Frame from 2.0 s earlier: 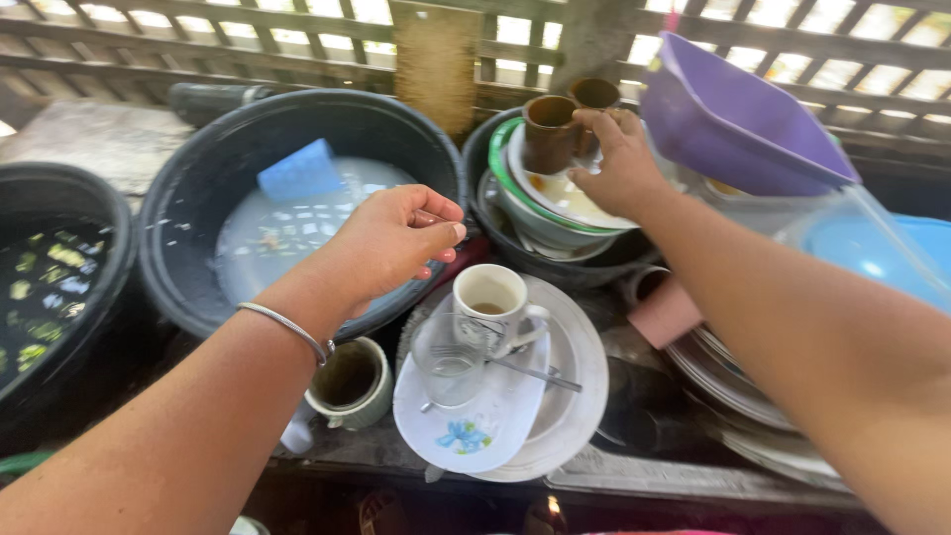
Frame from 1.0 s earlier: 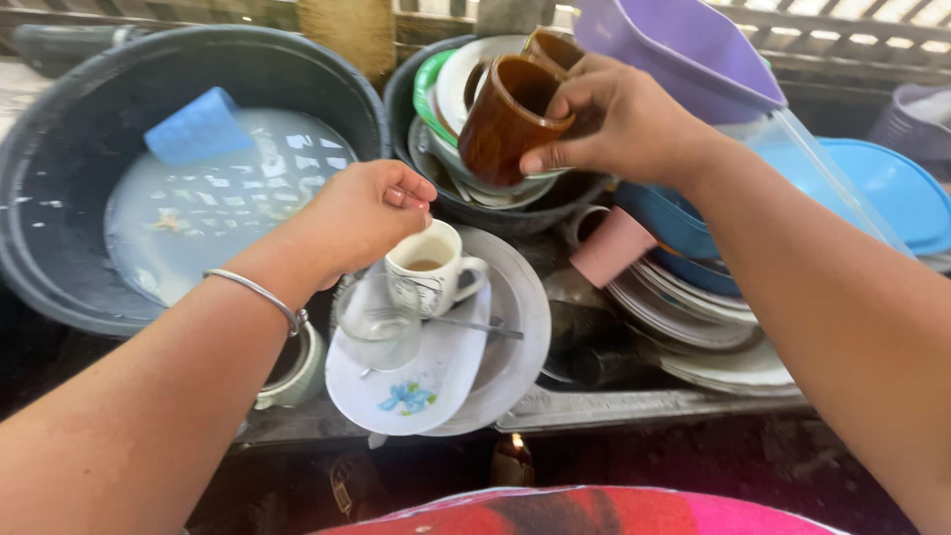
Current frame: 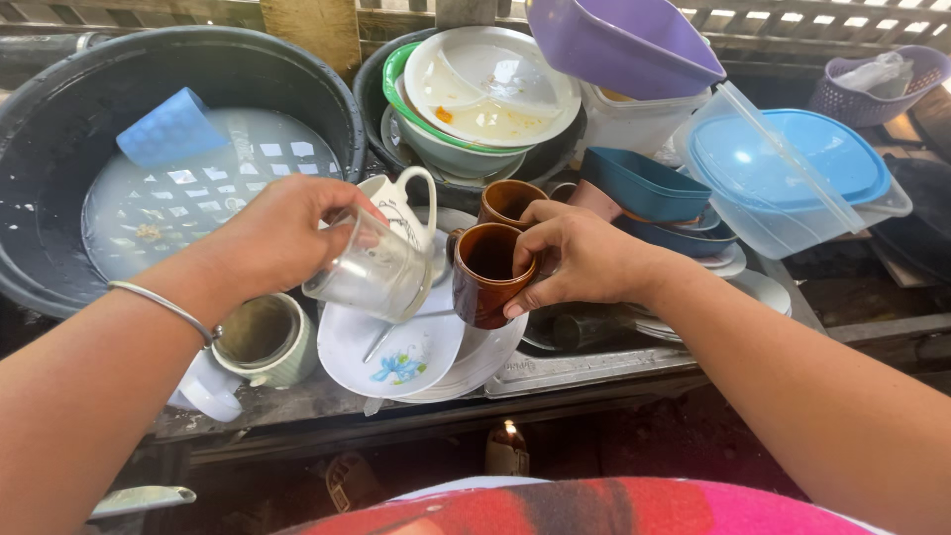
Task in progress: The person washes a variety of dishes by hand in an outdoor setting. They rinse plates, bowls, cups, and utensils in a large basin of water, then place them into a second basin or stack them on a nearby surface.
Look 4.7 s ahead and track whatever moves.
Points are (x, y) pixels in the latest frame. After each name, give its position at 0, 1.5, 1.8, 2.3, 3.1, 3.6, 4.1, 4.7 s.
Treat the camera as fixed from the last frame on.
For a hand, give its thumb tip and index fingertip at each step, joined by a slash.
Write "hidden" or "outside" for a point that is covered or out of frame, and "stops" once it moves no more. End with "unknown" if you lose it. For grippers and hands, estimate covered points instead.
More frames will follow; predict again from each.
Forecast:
brown ceramic mug: (490, 275) (228, 256) stops
brown ceramic mug: (513, 205) (291, 212) stops
cream mug with black print: (395, 215) (118, 236) stops
clear drinking glass: (371, 270) (145, 290) stops
white mug with colored picture: (205, 389) (205, 389) (184, 386) (130, 431) (202, 154) (229, 194) (188, 196) (188, 196)
green ribbed mug: (264, 340) (264, 340) (252, 348) (248, 374) (323, 94) (291, 125) (298, 161) (276, 161)
left hand: (360, 239)/(378, 228) (157, 379)/(211, 323) (141, 417)/(142, 386) (70, 471)/(107, 426) (163, 177)/(180, 151) (175, 200)/(205, 194) (221, 273)/(161, 191) (193, 267)/(162, 191)
right hand: (514, 320)/(522, 280) (255, 298)/(247, 284) (267, 399)/(245, 371) (260, 427)/(255, 395) (301, 131)/(324, 101) (256, 155)/(279, 135) (266, 186)/(280, 172) (258, 207)/(239, 158)

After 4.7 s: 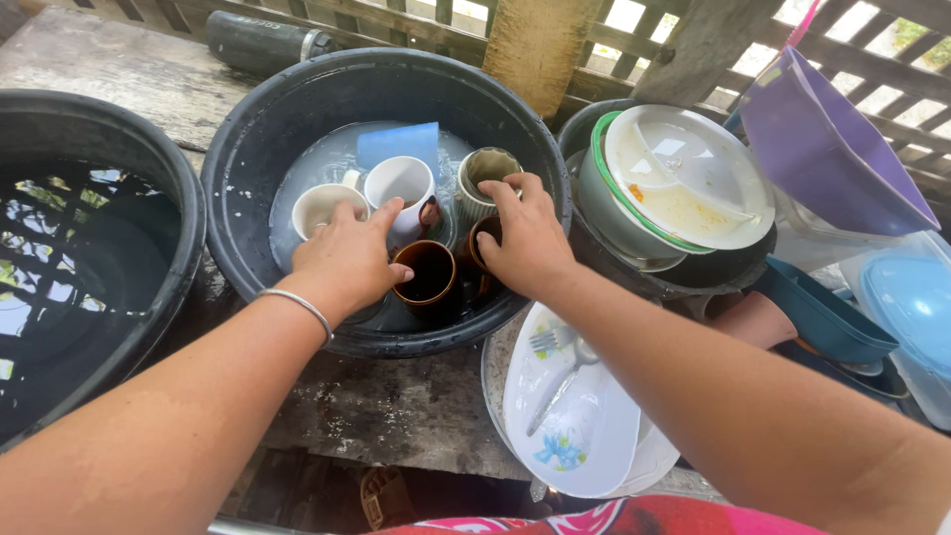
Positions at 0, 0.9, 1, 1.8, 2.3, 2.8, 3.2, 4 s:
cream mug with black print: (325, 213) (325, 213) (325, 213) (325, 213) (325, 213) (325, 213) (325, 213) (321, 234)
clear drinking glass: (364, 285) (364, 285) (364, 285) (364, 285) (364, 285) (364, 285) (364, 285) (372, 240)
white mug with colored picture: (403, 195) (403, 195) (403, 195) (403, 195) (403, 195) (403, 195) (403, 195) (355, 160)
left hand: (414, 277)/(403, 196) outside outside outside outside (89, 220)/(81, 217) (317, 260)/(370, 256) (360, 224)/(359, 212)
right hand: (482, 234)/(483, 184) (88, 306)/(120, 300) (99, 311)/(126, 291) (47, 310)/(86, 244) (201, 274)/(204, 242) (433, 209)/(422, 180) (482, 269)/(462, 240) (434, 283)/(434, 270)

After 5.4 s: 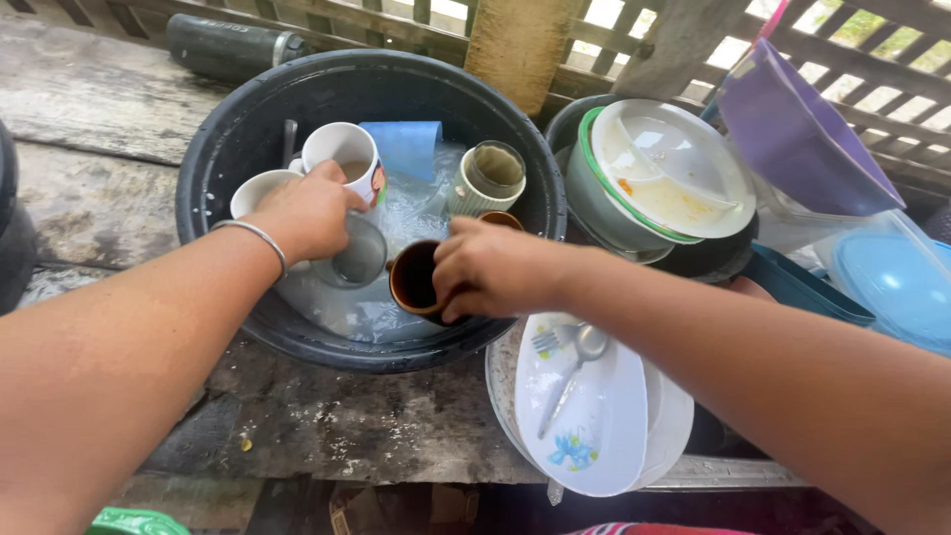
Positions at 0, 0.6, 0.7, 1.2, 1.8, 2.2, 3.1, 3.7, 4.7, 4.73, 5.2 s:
brown ceramic mug: (422, 279) (430, 219) (433, 181) (373, 205) (263, 167) (88, 204) (128, 231) stops
brown ceramic mug: (499, 224) (499, 224) (499, 224) (499, 224) (499, 224) (499, 224) (499, 224) (462, 270) (253, 203) (236, 197) (17, 369)
cream mug with black print: (264, 201) (344, 275) (329, 253) (111, 109) (134, 193) (58, 233) (62, 218) (65, 208) stops
clear drinking glass: (351, 253) (363, 240) (325, 202) (63, 15) (163, 126) hidden hidden hidden hidden hidden hidden
white mug with colored picture: (343, 163) (330, 174) (311, 163) outside (76, 97) (69, 126) (95, 143) stops
green ribbed mug: (487, 180) (487, 180) (487, 180) (487, 180) (487, 180) (487, 180) (487, 180) (435, 190) (386, 279) (376, 271) (143, 265)
left hand: (334, 238)/(360, 218) (367, 242)/(355, 225) (330, 194)/(326, 182) (26, 8)/outside (135, 124)/(115, 125) (75, 125)/(83, 139) (93, 214)/(85, 192) (447, 295)/(446, 287) (176, 197)/(207, 204) (154, 199)/(188, 205) outside
right hand: (450, 328)/(447, 312) (346, 219)/(392, 179) (349, 157)/(414, 136) (302, 179)/(352, 172) (241, 143)/(264, 148) (90, 201)/(102, 183) (442, 189)/(414, 165) (428, 229)/(429, 204) (375, 248)/(384, 251) (372, 239)/(377, 246) (102, 228)/(111, 228)

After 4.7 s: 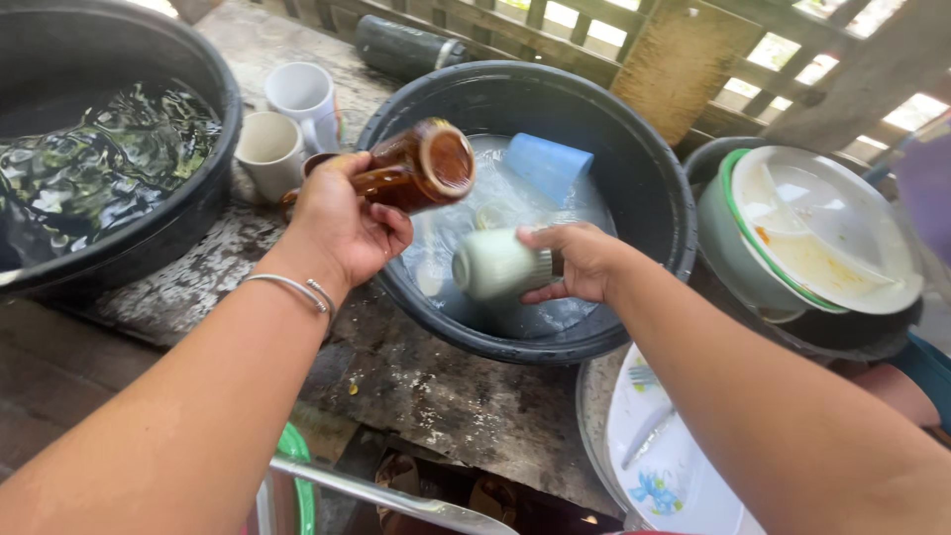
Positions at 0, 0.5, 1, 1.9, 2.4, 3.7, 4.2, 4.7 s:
brown ceramic mug: (416, 166) (227, 267) (241, 236) (226, 235) stops
green ribbed mug: (501, 263) (322, 210) (306, 230) (321, 240) stops
white plastic spoons: (429, 270) (429, 270) (466, 251) (528, 219) (506, 223) (179, 326) (214, 437) (165, 384)
green basin holding pink-lidded containers and a ladle: (285, 490) (285, 490) (285, 490) (285, 490) (285, 490) (285, 490) (285, 490) (100, 489)
left hand: (365, 152)/(387, 163) (218, 237)/(225, 240) (240, 255)/(242, 242) (432, 226)/(432, 220) (439, 236)/(458, 208) (41, 476)/(18, 448) outside outside
right hand: (522, 230)/(516, 239) (351, 163)/(343, 167) (308, 264)/(297, 245) (560, 261)/(551, 229) (531, 254)/(532, 258) (283, 365)/(241, 325) (207, 410)/(213, 398) (215, 361)/(218, 347)

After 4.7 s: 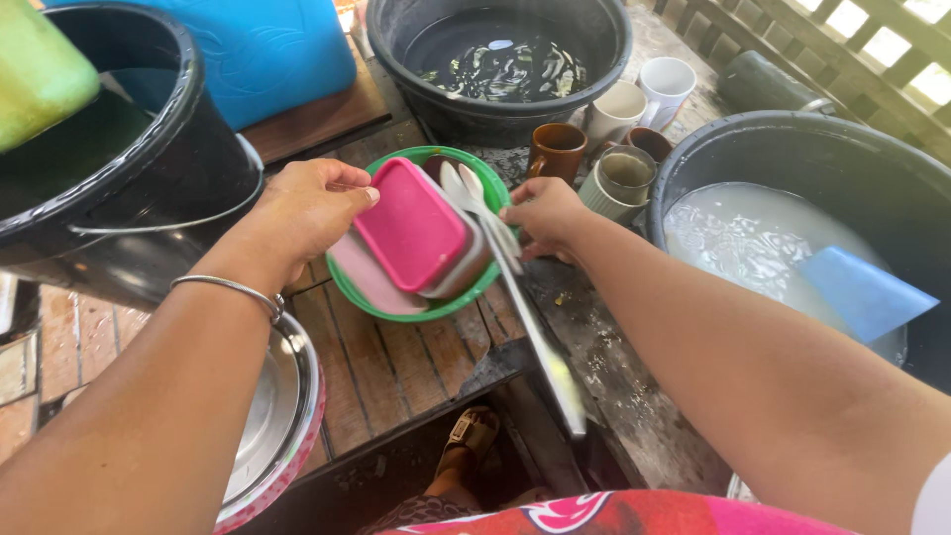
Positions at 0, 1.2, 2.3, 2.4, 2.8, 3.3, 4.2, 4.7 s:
blue plastic cup: (866, 294) (682, 253) (663, 112) (639, 122) stops
white plastic spoons: (475, 205) (484, 234) (484, 234) (484, 234) (484, 234) hidden hidden hidden
green basin holding pink-lidded containers and a ladle: (421, 232) (399, 219) stops
off-white round plate with rice scraps: (740, 507) (740, 507) (740, 507) (740, 507) (740, 507) outside outside outside
left hand: (372, 196)/(366, 191) (540, 170)/(537, 162) (633, 170)/(633, 165) (664, 184)/(665, 178) (753, 267)/(755, 268) outside outside outside
right hand: (503, 214)/(507, 209) (725, 224)/(721, 241) (682, 137)/(674, 101) (714, 164)/(719, 128) (800, 301)/(791, 292) outside outside outside

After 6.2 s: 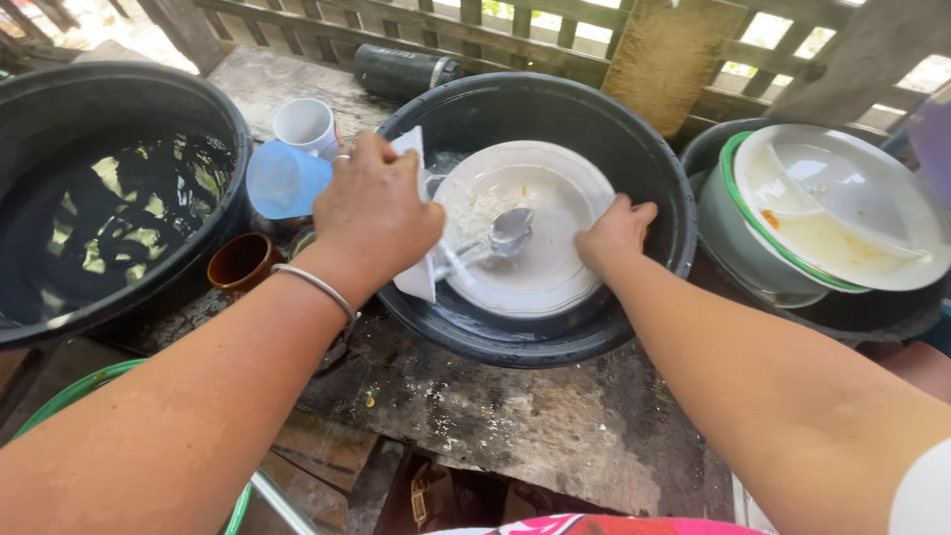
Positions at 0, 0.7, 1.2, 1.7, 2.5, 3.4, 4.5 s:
white oval dish with blue flowers: (415, 215) (420, 211) (457, 195) (463, 156) (594, 195) (580, 177) (604, 270)
off-white round plate with rice scraps: (523, 227) (564, 151) (740, 107) (753, 102) (896, 179) (868, 175) (807, 115)
white deep plate with embossed rim: hidden (555, 221) (555, 221) (555, 221) (538, 236) (530, 190) (635, 75)
metal spoon: (495, 239) (551, 251) (551, 262) (551, 262) (565, 286) (529, 243) hidden
metal fork: (475, 253) (528, 277) (529, 275) (529, 275) hidden hidden hidden
left hand: (430, 210)/(409, 168) (397, 212)/(393, 168) (444, 227)/(440, 208) (419, 172)/(407, 151) (486, 249)/(447, 203) (481, 177)/(474, 156) outside
right hand: (577, 240)/(614, 204) (622, 119)/(654, 90) (789, 108)/(838, 100) (793, 113)/(837, 104) (933, 188)/outside (916, 178)/outside (844, 127)/(880, 125)

